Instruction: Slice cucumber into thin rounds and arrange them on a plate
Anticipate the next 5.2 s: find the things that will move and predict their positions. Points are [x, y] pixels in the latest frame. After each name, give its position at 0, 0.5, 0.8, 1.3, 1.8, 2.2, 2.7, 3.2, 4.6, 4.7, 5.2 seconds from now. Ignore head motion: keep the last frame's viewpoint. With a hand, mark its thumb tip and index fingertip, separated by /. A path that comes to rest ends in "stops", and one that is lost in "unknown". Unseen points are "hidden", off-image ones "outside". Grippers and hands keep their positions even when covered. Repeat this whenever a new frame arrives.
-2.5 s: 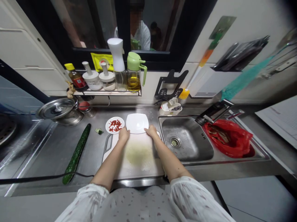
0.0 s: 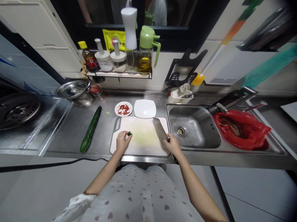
black-handled kitchen knife: [164, 137] [143, 139] [139, 141] [138, 140] [138, 140] [138, 140] [138, 139] [137, 138] [135, 137] stops
right hand: [165, 140]/[164, 138] [146, 142]/[147, 142] [143, 145]/[143, 145] [144, 146]/[143, 145] [144, 147]/[142, 145] [144, 147]/[142, 146] [143, 146]/[141, 146] [143, 145]/[140, 145] [140, 142]/[139, 143] stops

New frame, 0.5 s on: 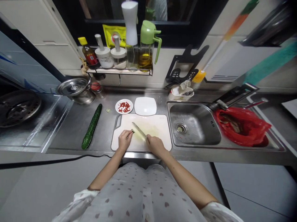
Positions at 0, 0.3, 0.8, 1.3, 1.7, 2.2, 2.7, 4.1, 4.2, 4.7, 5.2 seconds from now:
black-handled kitchen knife: [144, 136] [140, 137] [139, 136] [139, 137] [139, 136] [139, 136] [138, 135] [136, 134] stops
right hand: [147, 139]/[148, 139] [144, 142]/[144, 142] [145, 143]/[144, 142] [145, 143]/[143, 142] [145, 143]/[143, 142] [144, 143]/[143, 142] [144, 142]/[142, 142] [141, 139]/[140, 140] stops

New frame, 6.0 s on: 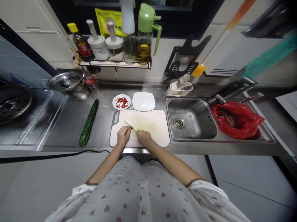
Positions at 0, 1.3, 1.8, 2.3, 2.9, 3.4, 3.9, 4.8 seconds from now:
black-handled kitchen knife: [135, 129] [146, 134] [150, 134] [153, 132] [154, 131] [154, 131] [151, 129] [138, 134]
thin cucumber slice: hidden [142, 128] [142, 127] [129, 118] [124, 114] stops
left hand: [130, 129]/[131, 129] [126, 128]/[125, 124] [141, 127]/[142, 124] [128, 118]/[127, 117] [120, 114]/[121, 112] [119, 113]/[119, 111] [127, 127]/[128, 126] [130, 129]/[131, 130]
right hand: [140, 134]/[138, 134] [149, 139]/[149, 135] [151, 140]/[150, 131] [156, 139]/[157, 132] [157, 137]/[158, 132] [156, 136]/[157, 133] [153, 134]/[154, 135] [142, 138]/[142, 139]

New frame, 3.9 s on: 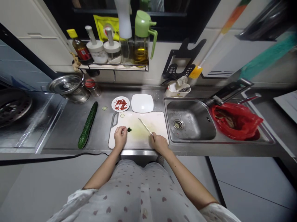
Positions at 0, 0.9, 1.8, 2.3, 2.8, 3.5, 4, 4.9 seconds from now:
black-handled kitchen knife: [149, 131] [137, 135] [136, 135] [135, 133] [132, 131] [131, 130] stops
right hand: [151, 136]/[153, 136] [140, 140]/[140, 140] [141, 140]/[139, 140] [140, 139]/[138, 139] [137, 136]/[136, 137] [136, 135]/[135, 135] [137, 135]/[135, 135] [135, 133]/[134, 133]

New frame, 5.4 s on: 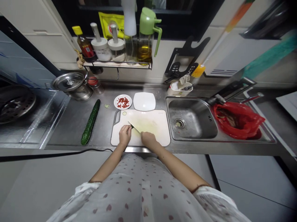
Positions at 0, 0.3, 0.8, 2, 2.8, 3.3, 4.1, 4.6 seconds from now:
black-handled kitchen knife: [139, 131] [144, 135] [148, 131] [154, 132] [153, 131] [150, 129] [143, 131] [145, 131]
thin cucumber slice: hidden hidden [144, 125] [126, 114] stops
left hand: [130, 128]/[132, 128] [130, 128]/[131, 126] [130, 123]/[129, 120] [124, 115]/[124, 113] [122, 114]/[122, 112] [131, 128]/[131, 127] stops
right hand: [144, 136]/[142, 136] [149, 140]/[148, 141] [152, 138]/[151, 129] [157, 138]/[158, 132] [157, 137]/[157, 133] [153, 134]/[153, 134] [146, 135]/[146, 136] [147, 135]/[147, 136]

